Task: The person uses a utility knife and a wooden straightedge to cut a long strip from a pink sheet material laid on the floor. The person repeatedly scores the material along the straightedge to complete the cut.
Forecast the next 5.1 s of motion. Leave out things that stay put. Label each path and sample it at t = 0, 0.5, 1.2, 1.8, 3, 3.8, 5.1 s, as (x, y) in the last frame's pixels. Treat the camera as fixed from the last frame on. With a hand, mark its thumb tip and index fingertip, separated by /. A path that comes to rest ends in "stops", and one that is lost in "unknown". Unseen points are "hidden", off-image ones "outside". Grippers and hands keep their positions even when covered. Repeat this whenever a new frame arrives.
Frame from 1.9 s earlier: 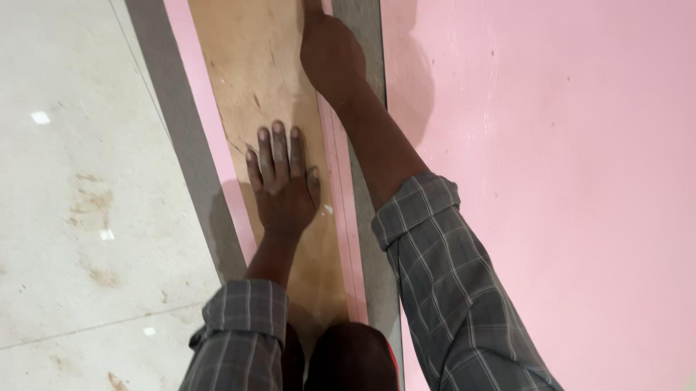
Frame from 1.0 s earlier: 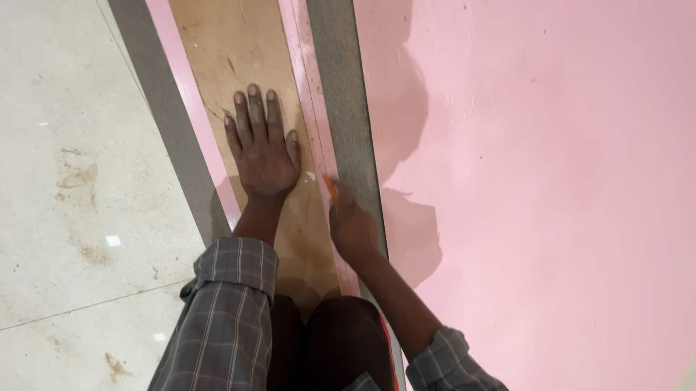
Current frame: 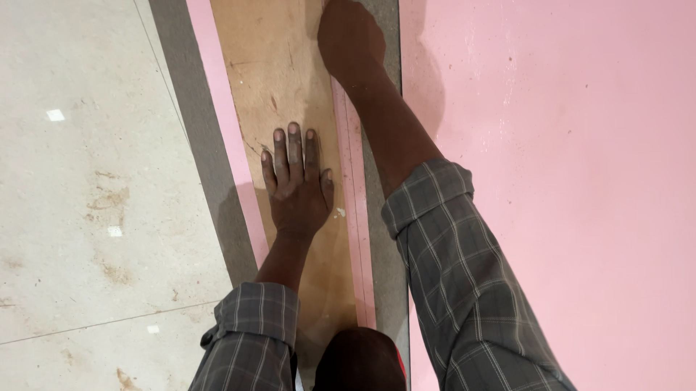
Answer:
orange utility knife: (351, 197) (348, 185) (362, 212) (338, 95) (359, 273) (391, 325) (353, 237)
left hand: (326, 170)/(308, 134) (326, 165)/(308, 132) (333, 283)/(321, 215) (329, 280)/(321, 211) (342, 311)/(334, 241) (337, 308)/(334, 236) (343, 300)/(336, 277)
right hand: (333, 13)/(334, 21) (353, 206)/(358, 205) (362, 230)/(370, 231) (341, 115)/(346, 118) (366, 297)/(367, 290) (386, 344)/(398, 320) (355, 252)/(357, 250)

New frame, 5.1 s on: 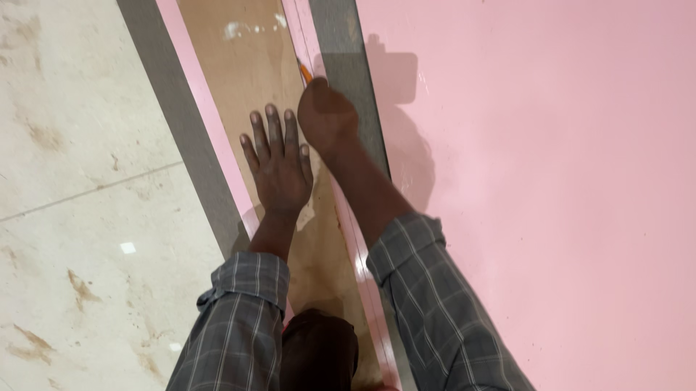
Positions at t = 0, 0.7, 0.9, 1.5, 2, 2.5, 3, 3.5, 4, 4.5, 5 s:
orange utility knife: (307, 74) (341, 209) (357, 272) (313, 90) (305, 73) (339, 210) (363, 288) (328, 154) (328, 161) (372, 325) (379, 331)
left hand: (303, 147)/(288, 114) (301, 144)/(286, 110) (301, 146)/(286, 113) (301, 144)/(286, 112) (301, 146)/(287, 113) (301, 141)/(284, 110) (322, 188)/(297, 159) (329, 221)/(311, 192) (328, 219)/(312, 191) (331, 215)/(311, 189) (359, 304)/(343, 281)
right hand: (311, 93)/(315, 97) (350, 230)/(355, 228) (364, 292)/(369, 286) (325, 93)/(321, 116) (314, 81)/(313, 108) (347, 221)/(348, 230) (371, 293)/(369, 305) (337, 162)/(330, 184) (336, 171)/(337, 185) (378, 336)/(377, 347) (388, 343)/(386, 349)

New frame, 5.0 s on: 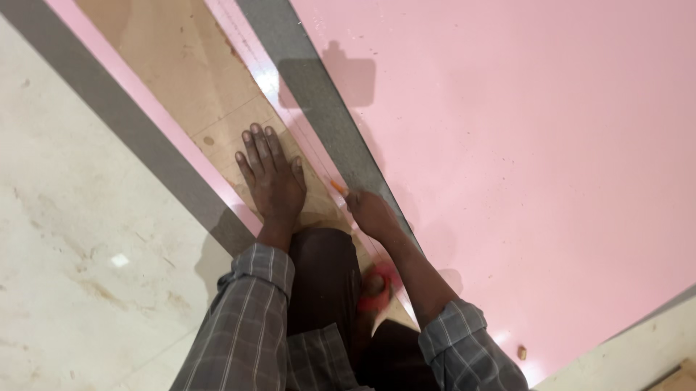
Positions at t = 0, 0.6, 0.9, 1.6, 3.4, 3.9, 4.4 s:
orange utility knife: (339, 189) (277, 96) (263, 81) (360, 239) (373, 257) (357, 214) (306, 154)
right hand: (350, 195)/(354, 208) (285, 100)/(292, 122) (271, 87)/(282, 108) (367, 246)/(372, 255) (377, 262)/(380, 273) (368, 225)/(367, 230) (317, 161)/(320, 173)

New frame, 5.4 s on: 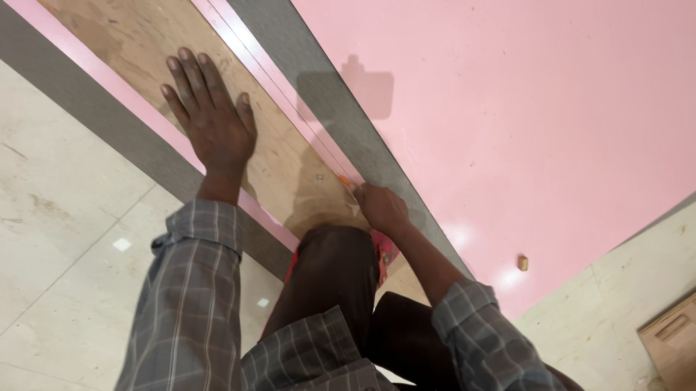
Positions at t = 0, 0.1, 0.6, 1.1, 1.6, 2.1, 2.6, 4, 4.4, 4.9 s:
orange utility knife: (346, 182) (347, 185) (344, 165) (294, 111) (274, 94) (346, 184) (402, 246) (407, 259) (407, 248) (347, 183)
left hand: (237, 88)/(196, 54) (244, 94)/(207, 60) (310, 164)/(278, 139) (307, 161)/(277, 136) (302, 162)/(279, 137) (305, 161)/(281, 139) (306, 159)/(282, 135) (306, 163)/(280, 137) (329, 187)/(300, 170) (372, 240)/(351, 223)
right hand: (355, 188)/(364, 200) (353, 188)/(359, 198) (357, 173)/(358, 187) (305, 114)/(311, 134) (288, 98)/(297, 121) (356, 192)/(363, 202) (409, 251)/(412, 261) (413, 265)/(417, 276) (418, 255)/(416, 261) (359, 190)/(358, 197)

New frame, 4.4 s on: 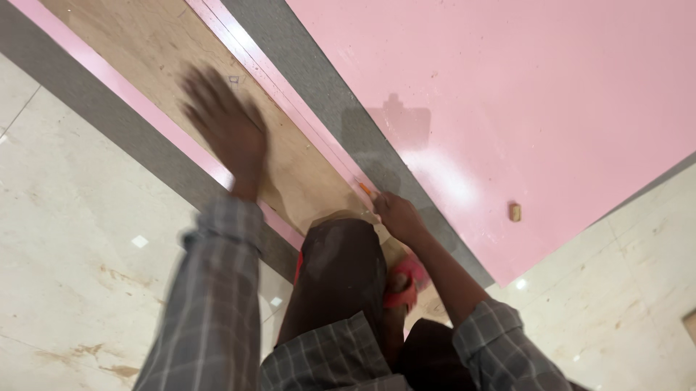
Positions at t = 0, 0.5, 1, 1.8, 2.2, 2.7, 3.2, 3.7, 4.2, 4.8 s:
orange utility knife: (367, 190) (281, 101) (253, 73) (278, 97) (354, 188) (418, 264) (419, 246) (415, 234) (377, 210) (383, 217)
left hand: (247, 94)/(207, 70) (315, 172)/(285, 148) (315, 171)/(287, 146) (313, 169)/(286, 145) (310, 169)/(285, 145) (309, 175)/(284, 151) (380, 239)/(359, 222) stops
right hand: (378, 197)/(380, 208) (292, 107)/(299, 123) (263, 74)/(274, 98) (285, 97)/(297, 109) (362, 193)/(368, 202) (427, 271)/(432, 281) (427, 252)/(427, 264) (424, 238)/(425, 248) (388, 216)/(390, 222) (393, 223)/(396, 228)

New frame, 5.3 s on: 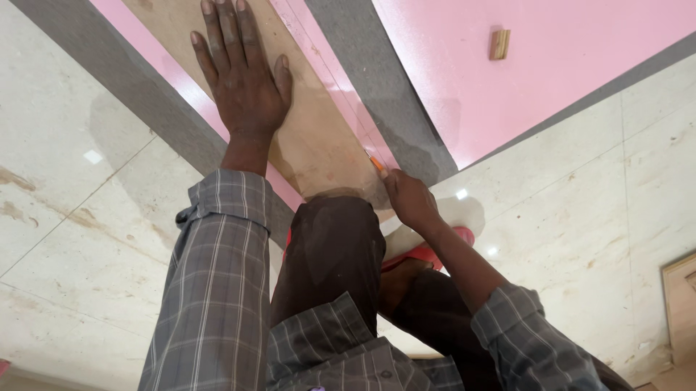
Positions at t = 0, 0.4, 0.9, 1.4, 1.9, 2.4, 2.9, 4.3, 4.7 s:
orange utility knife: (377, 165) (324, 79) (314, 66) (386, 182) (364, 133) (317, 61) (345, 106) (401, 201) (399, 197)
left hand: (280, 52)/(236, 5) (280, 55)/(233, 4) (279, 51)/(236, 7) (280, 59)/(237, 10) (349, 170)/(297, 92) (341, 163)/(297, 91) (342, 163)/(296, 87) (336, 163)/(300, 109) (335, 162)/(297, 107)
right hand: (387, 174)/(393, 191) (335, 90)/(345, 100) (328, 75)/(335, 92) (398, 194)/(400, 201) (376, 138)/(378, 151) (326, 64)/(333, 91) (355, 114)/(361, 125) (409, 210)/(412, 215) (406, 203)/(406, 203)

